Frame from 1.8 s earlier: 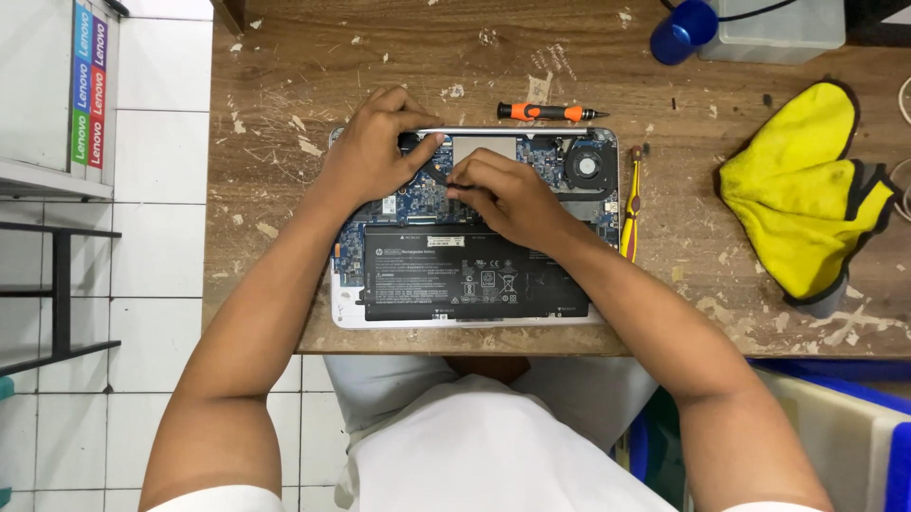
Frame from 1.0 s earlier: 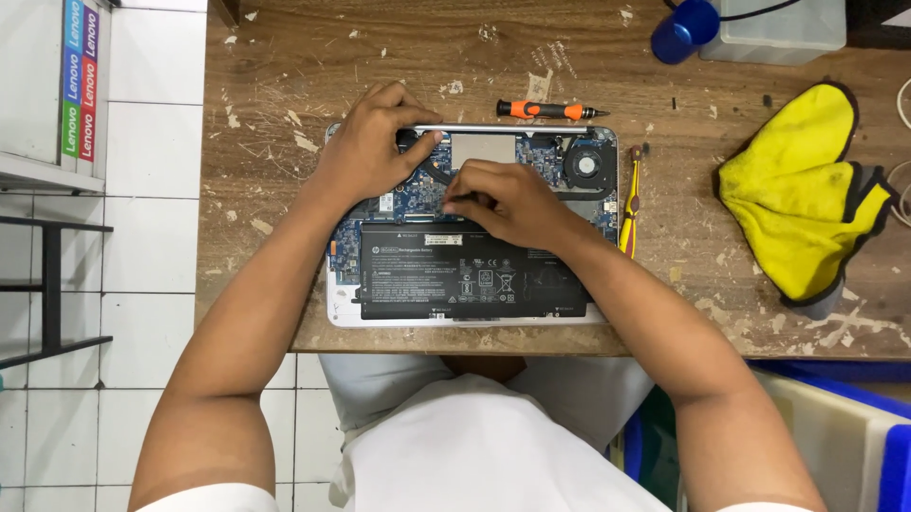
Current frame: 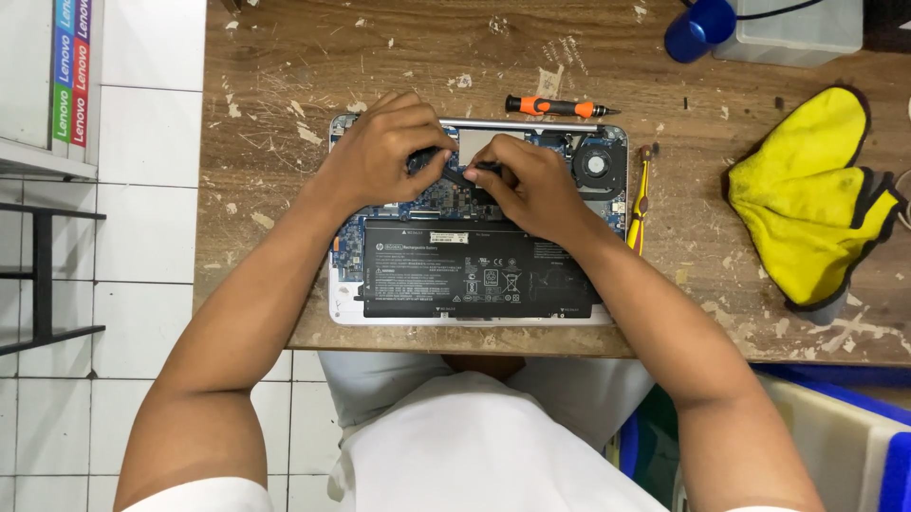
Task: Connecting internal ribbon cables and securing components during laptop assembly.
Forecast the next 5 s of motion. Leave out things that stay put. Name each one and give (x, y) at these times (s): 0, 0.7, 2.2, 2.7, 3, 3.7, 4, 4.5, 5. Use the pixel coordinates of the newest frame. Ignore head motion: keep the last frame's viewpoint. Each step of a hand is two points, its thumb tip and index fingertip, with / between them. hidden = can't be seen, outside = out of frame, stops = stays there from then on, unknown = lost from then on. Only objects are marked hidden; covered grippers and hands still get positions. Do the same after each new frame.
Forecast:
left hand: (449, 152)/(451, 150) (454, 175)/(452, 161) (436, 170)/(448, 163) (424, 162)/(452, 137) (428, 161)/(452, 135) (424, 159)/(453, 144) (423, 161)/(454, 143) (420, 158)/(456, 143) (428, 155)/(457, 144)
right hand: (469, 174)/(478, 175) (466, 176)/(479, 172) (466, 151)/(478, 147) (439, 187)/(452, 183) (444, 167)/(455, 165) (454, 177)/(468, 178) (467, 183)/(471, 184) (460, 183)/(465, 185) (484, 182)/(487, 183)

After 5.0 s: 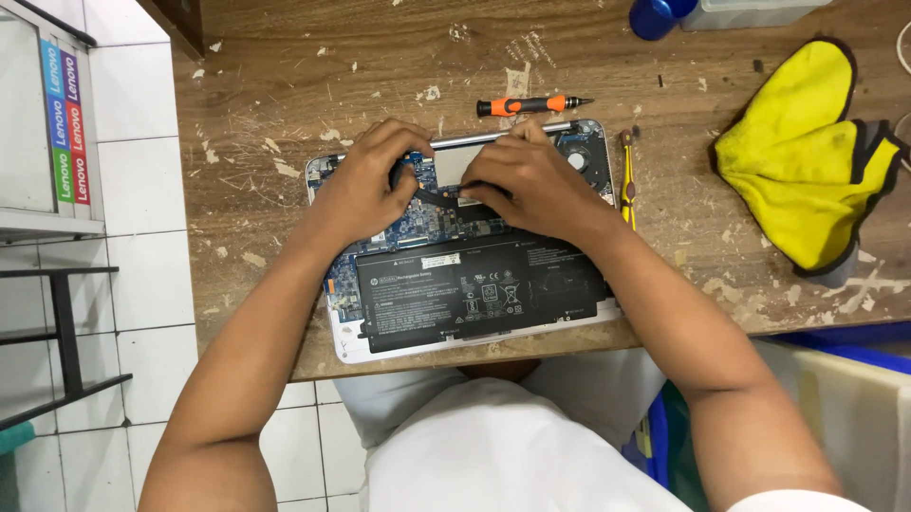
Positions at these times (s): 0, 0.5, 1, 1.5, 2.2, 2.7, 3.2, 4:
left hand: (404, 171)/(432, 157) (400, 162)/(410, 149) (402, 165)/(412, 151) (407, 170)/(412, 155) (406, 175)/(411, 161) (417, 176)/(422, 164) (430, 193)/(432, 164) (473, 203)/(481, 174)
right hand: (463, 190)/(466, 191) (505, 157)/(512, 155) (499, 159)/(503, 153) (489, 144)/(491, 141) (492, 150)/(492, 145) (494, 153)/(492, 149) (498, 148)/(496, 146) (504, 144)/(505, 139)

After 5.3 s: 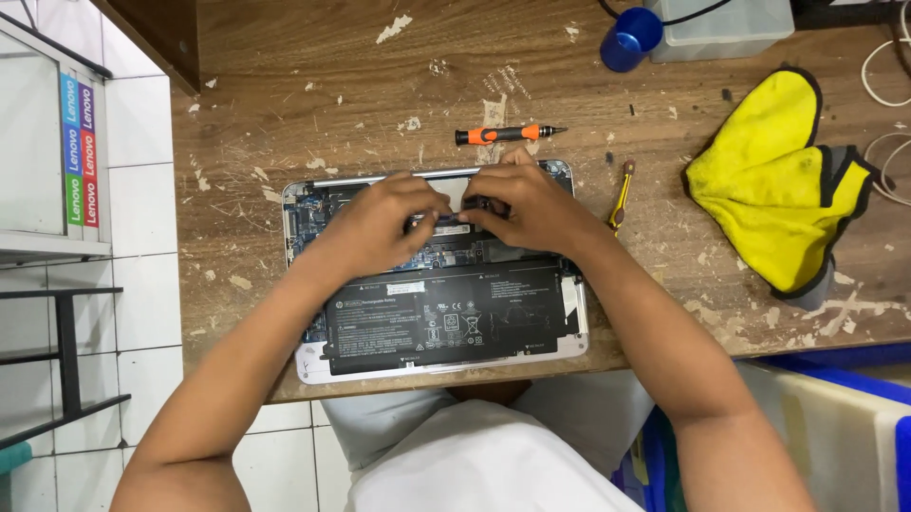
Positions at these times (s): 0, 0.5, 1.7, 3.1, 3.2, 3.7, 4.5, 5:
left hand: (434, 218)/(448, 217) (403, 187)/(413, 171) (359, 169)/(392, 131) (366, 166)/(393, 151) stops
right hand: (464, 216)/(465, 210) (472, 160)/(473, 154) (381, 183)/(376, 172) (382, 223)/(369, 216) (379, 225)/(367, 217) (383, 190)/(375, 187) (390, 217)/(380, 216) (388, 219)/(383, 217)

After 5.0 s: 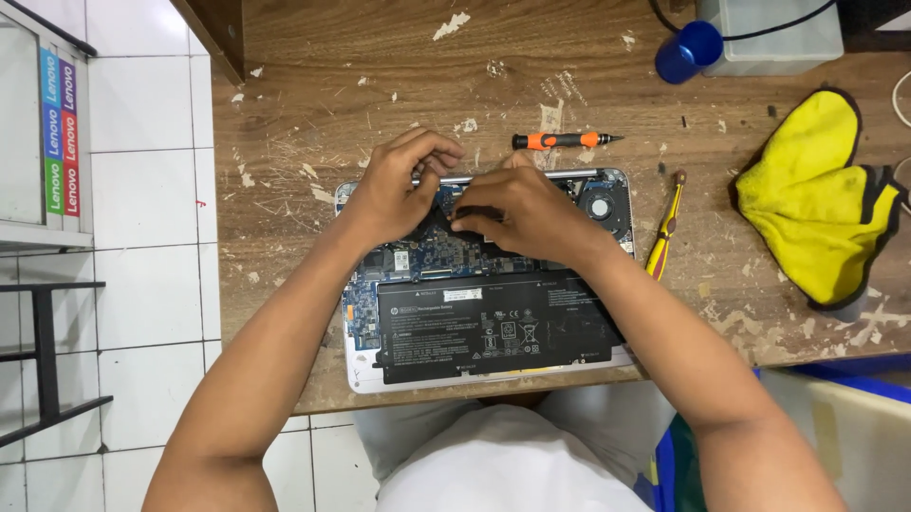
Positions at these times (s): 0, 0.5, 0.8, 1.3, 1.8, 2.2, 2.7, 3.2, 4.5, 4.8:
open silver laptop with exposed internals: (490, 279) (488, 279) (489, 278) (490, 277) (488, 277) (473, 267) stops
left hand: (430, 170)/(462, 157) (433, 171)/(464, 158) (449, 175)/(466, 160) (474, 229)/(478, 177) (475, 222)/(471, 175) (452, 213)/(452, 166) (466, 228)/(462, 176) (495, 266)/(494, 226) (506, 271)/(508, 223) (504, 265)/(509, 223)
right hand: (456, 224)/(452, 222) (460, 226)/(461, 225) (499, 223)/(497, 215) (562, 202)/(559, 193) (557, 191)/(559, 182) (533, 204)/(535, 199) (542, 196)/(540, 191) (534, 213)/(533, 206) (536, 200)/(536, 193) (530, 221)/(530, 216)

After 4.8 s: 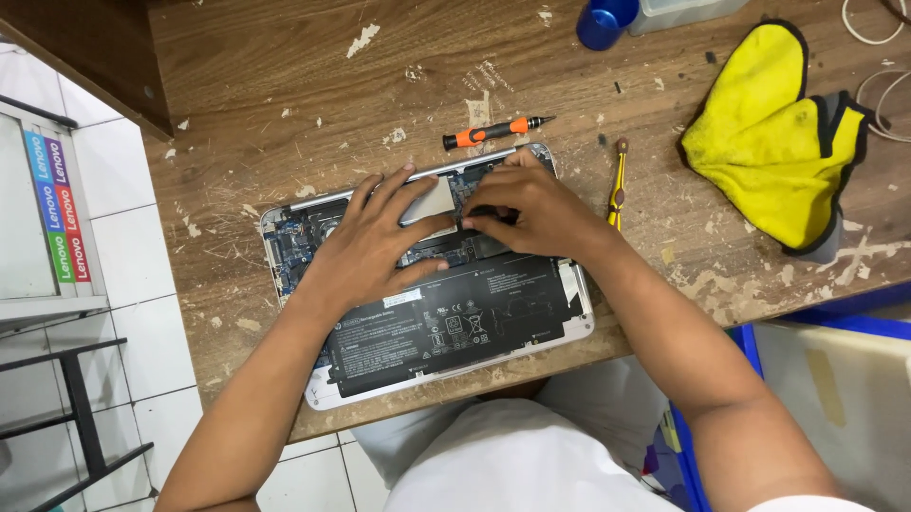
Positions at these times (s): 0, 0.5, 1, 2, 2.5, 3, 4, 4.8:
right hand: (465, 222)/(462, 218) (477, 216)/(473, 211) (480, 220)/(474, 215) (482, 215)/(473, 212) (485, 197)/(479, 193) (458, 225)/(451, 219) (468, 203)/(462, 199) (482, 188)/(478, 186)

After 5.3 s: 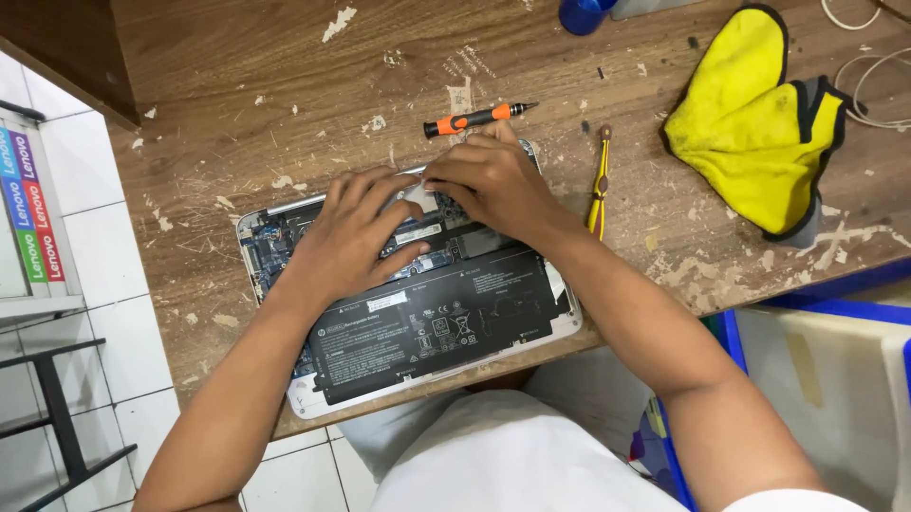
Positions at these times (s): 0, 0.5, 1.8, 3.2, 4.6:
left hand: (424, 248)/(418, 220) (425, 248)/(417, 224) (431, 251)/(433, 214) (437, 235)/(428, 216) (446, 207)/(434, 193)
right hand: (430, 182)/(422, 178) (441, 195)/(433, 187) (444, 180)/(437, 174) (455, 189)/(452, 186) (497, 202)/(491, 199)

